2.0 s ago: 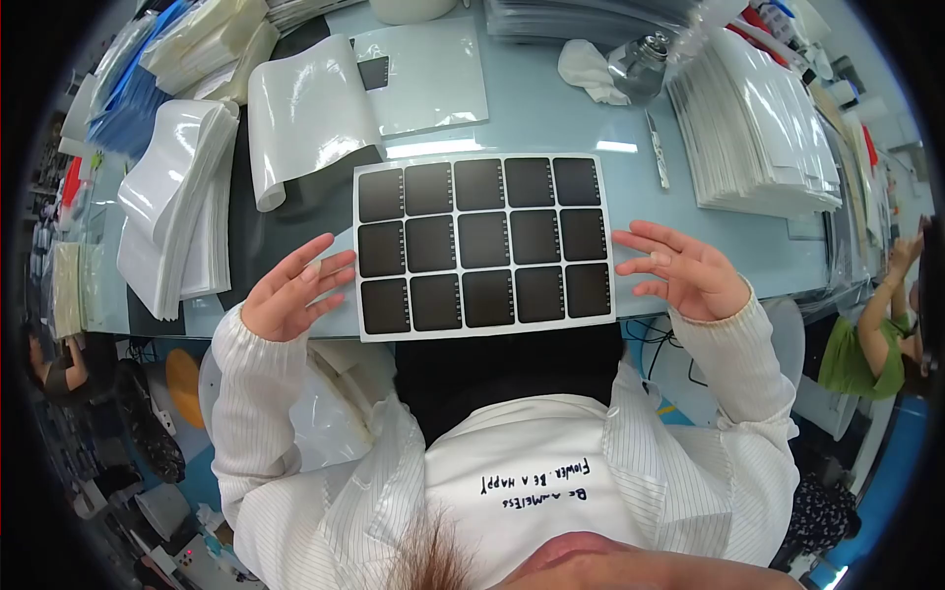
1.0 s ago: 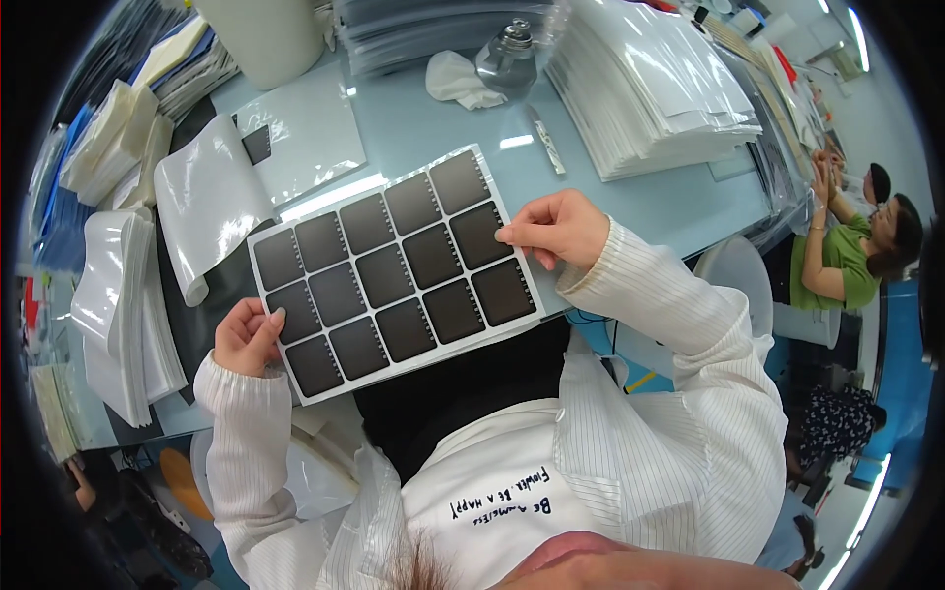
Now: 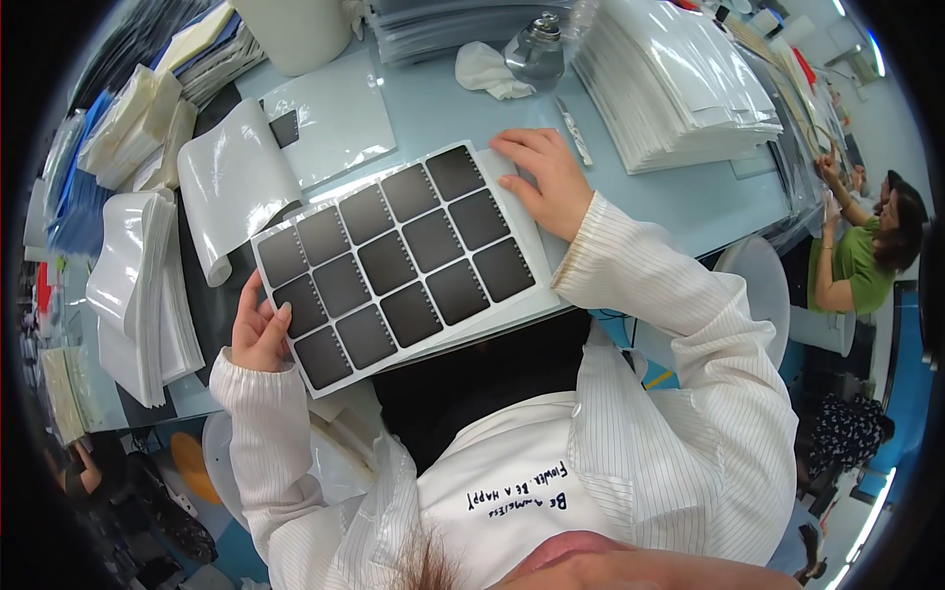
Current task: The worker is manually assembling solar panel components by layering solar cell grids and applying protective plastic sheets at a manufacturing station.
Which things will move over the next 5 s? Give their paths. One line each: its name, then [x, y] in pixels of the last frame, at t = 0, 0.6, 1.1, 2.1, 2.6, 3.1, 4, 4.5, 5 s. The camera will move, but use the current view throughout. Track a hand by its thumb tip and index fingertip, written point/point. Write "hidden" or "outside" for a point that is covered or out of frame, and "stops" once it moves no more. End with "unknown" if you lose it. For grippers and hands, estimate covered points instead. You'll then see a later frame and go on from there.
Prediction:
sheet with 3x5 grid of dark cells: [387, 264] [384, 269] [410, 263] stops
flat white backing sheet: [527, 239] [520, 253] [673, 79] hidden hidden hidden hidden hidden hidden
large curled glossy white sheet: [236, 180] [236, 180] [236, 180] [236, 180] [210, 188] [260, 161] [389, 204] [380, 179] [546, 102]
left hand: [285, 310]/[267, 267] [268, 300]/[251, 253] [298, 292]/[286, 247] [268, 291]/[241, 257] [185, 230]/[182, 198] [168, 244]/[157, 204] [215, 274]/[160, 213] [218, 283]/[195, 242] [218, 268]/[200, 233]
right hand: [508, 177]/[495, 141] [516, 178]/[523, 164] [769, 1]/outside [790, 22]/[784, 2] [436, 245]/[393, 189] [229, 73]/[243, 50] [546, 86]/[532, 115] [556, 110]/[548, 105] [690, 13]/[644, 8]

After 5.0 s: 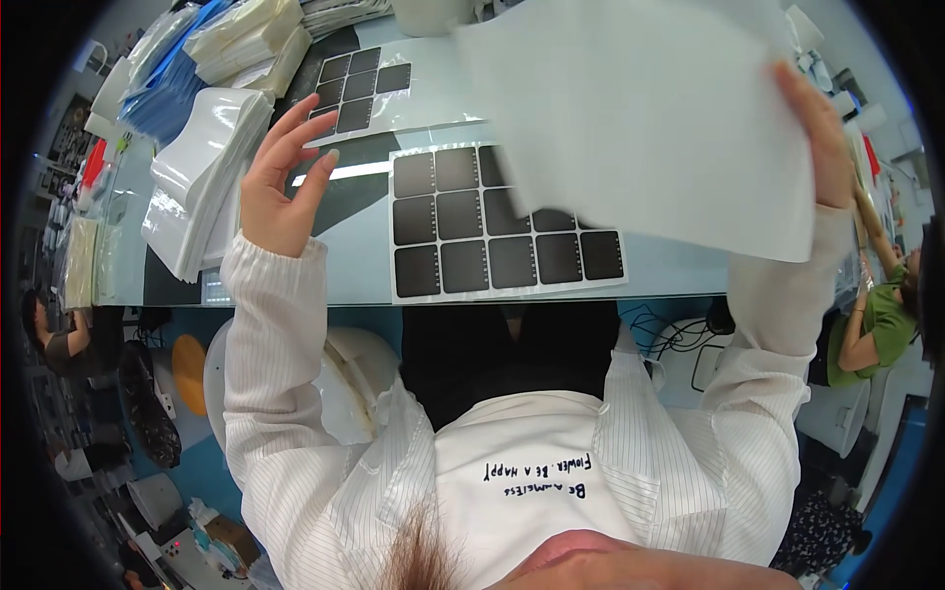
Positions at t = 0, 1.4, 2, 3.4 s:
large curled glossy white sheet: [650, 118] [476, 195] [515, 270] [491, 371]
left hand: [335, 160]/[330, 122] [284, 156]/[318, 99] [377, 259]/[380, 243] [361, 379]/[390, 349]
right hand: [771, 72]/[740, 62] [602, 91]/[516, 100] [646, 264]/[640, 248] [629, 190]/[617, 196]

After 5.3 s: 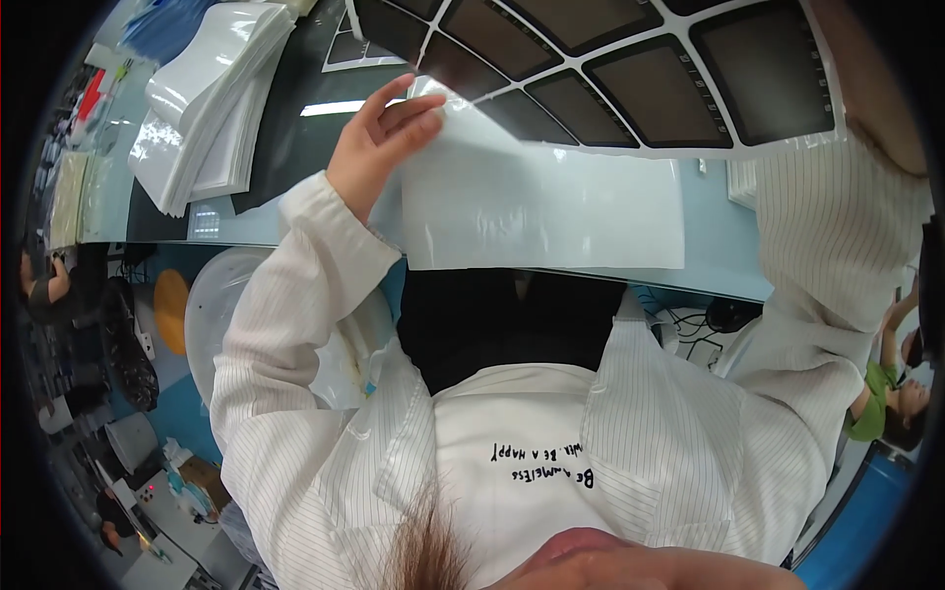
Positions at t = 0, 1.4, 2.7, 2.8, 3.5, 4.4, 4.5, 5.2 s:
sheet with 3x5 grid of dark cells: [591, 59] [631, 171] [523, 166] [523, 166] [517, 167] [516, 171] [514, 169] [508, 170]
left hand: [435, 121]/[429, 86] [540, 172]/[528, 148] [410, 176]/[387, 125] [408, 174]/[386, 122] [387, 171]/[396, 127] [381, 191]/[397, 130] stops

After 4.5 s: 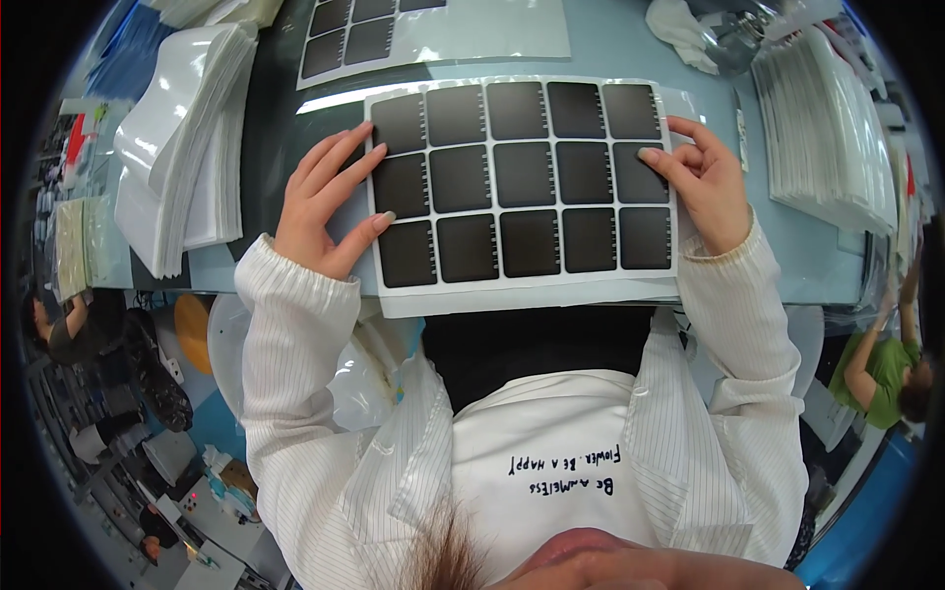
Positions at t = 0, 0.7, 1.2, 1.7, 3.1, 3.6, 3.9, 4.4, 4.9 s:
sheet with 3x5 grid of dark cells: [523, 174] [514, 177] [522, 172] [607, 183] stops
small craft knife: [741, 133] [741, 133] [741, 133] [741, 133] [725, 172] [684, 134] [677, 136] [674, 140] [681, 158]
left hand: [376, 219]/[383, 150] [375, 220]/[380, 149] [376, 218]/[378, 148] [388, 191]/[401, 125] [660, 97]/[725, 85] [650, 89]/[714, 87] [648, 89]/[708, 87] stops
right hand: [648, 155]/[658, 125] [651, 159]/[670, 120] [709, 207]/[725, 164] [720, 226]/[705, 194] [736, 197]/[737, 176] [689, 159]/[691, 143] [678, 157]/[680, 144] [674, 157]/[679, 150] [681, 177]/[684, 168]

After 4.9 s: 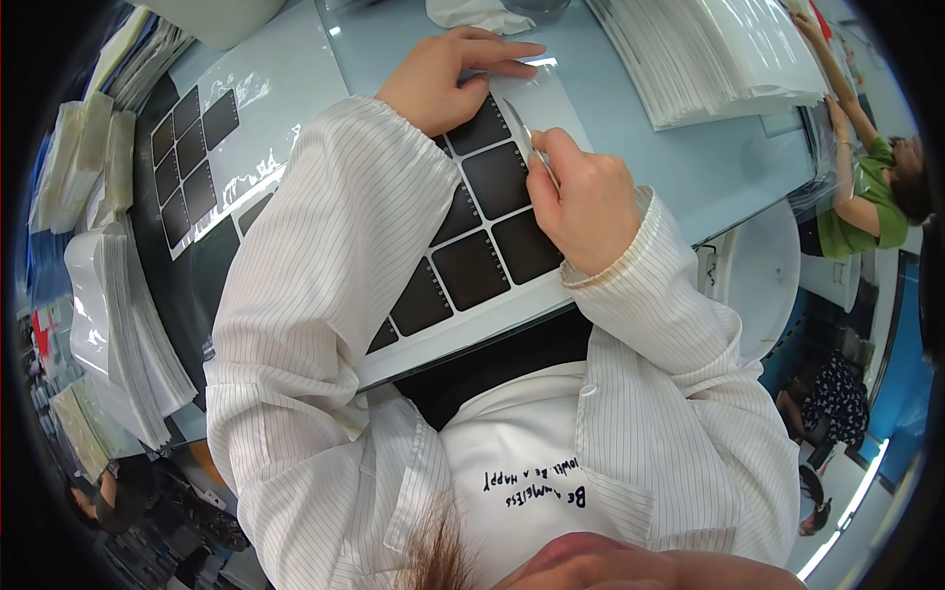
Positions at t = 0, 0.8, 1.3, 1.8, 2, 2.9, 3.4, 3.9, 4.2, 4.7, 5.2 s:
sheet with 3x5 grid of dark cells: [455, 218] [455, 218] [455, 218] [455, 218] [455, 218] [394, 209] [392, 225] [399, 232] [397, 242] [386, 268] [381, 278]
large curled glossy white sheet: [478, 319] [478, 319] [478, 319] [478, 319] [478, 319] [435, 332] [445, 327] [460, 321] [453, 335] [451, 344] [532, 332]
small craft knife: [532, 143] [577, 250] [588, 282] [598, 313] [609, 310] [434, 280] [580, 237] [588, 275] [557, 276] [558, 292] [359, 400]
left hand: [466, 83]/[539, 53] [467, 83]/[537, 57] [465, 82]/[534, 56] [465, 78]/[532, 61] [461, 73]/[524, 55] [370, 382]/[360, 372] [370, 391]/[364, 379] [380, 409]/[375, 400] [369, 378]/[381, 370] [365, 390]/[376, 379] [335, 393]/[345, 385]
right hand: [539, 164]/[540, 152] [584, 267]/[588, 261] unknown

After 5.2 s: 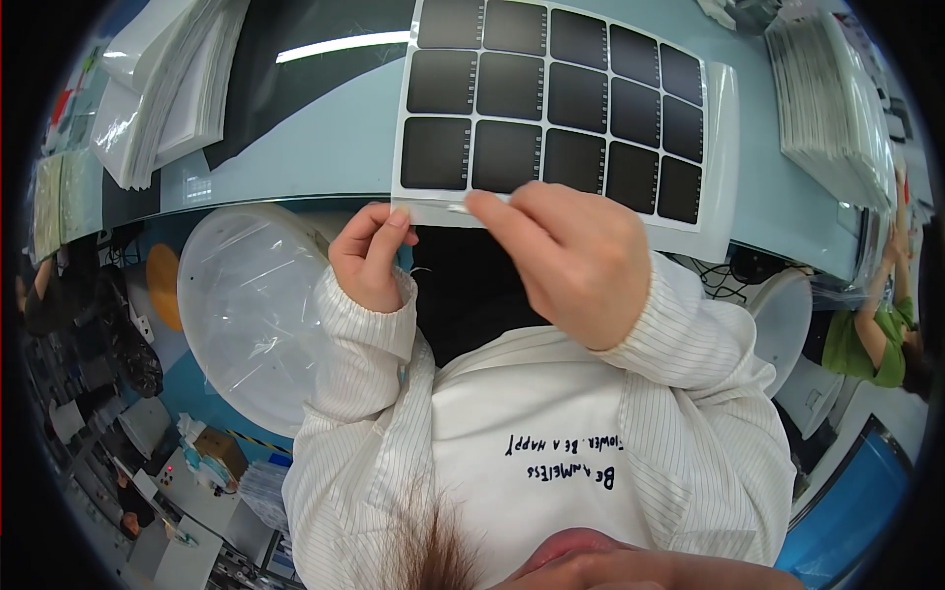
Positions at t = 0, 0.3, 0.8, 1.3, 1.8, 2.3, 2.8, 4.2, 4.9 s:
large curled glossy white sheet: [657, 239] [652, 241] [639, 240] [483, 220] [542, 233] stops
small craft knife: [462, 208] [435, 199] [423, 201] [506, 205] [557, 210] [554, 212] [590, 217] [695, 237] [747, 239]
left hand: [397, 214]/[410, 214] [404, 215]/[413, 218] [405, 213]/[412, 219] [397, 213]/[406, 221] [426, 221]/[401, 207] [503, 213]/[519, 188] [491, 213]/[507, 191] [473, 206]/[496, 188] [583, 305]/[597, 259]
right hand: [533, 229]/[490, 199] [501, 222]/[460, 195] [475, 233]/[448, 193] [560, 234]/[530, 199] [613, 242]/[582, 205] [606, 241]/[582, 205] [643, 244]/[614, 211] [733, 263]/[717, 234] [722, 245]/[730, 230]

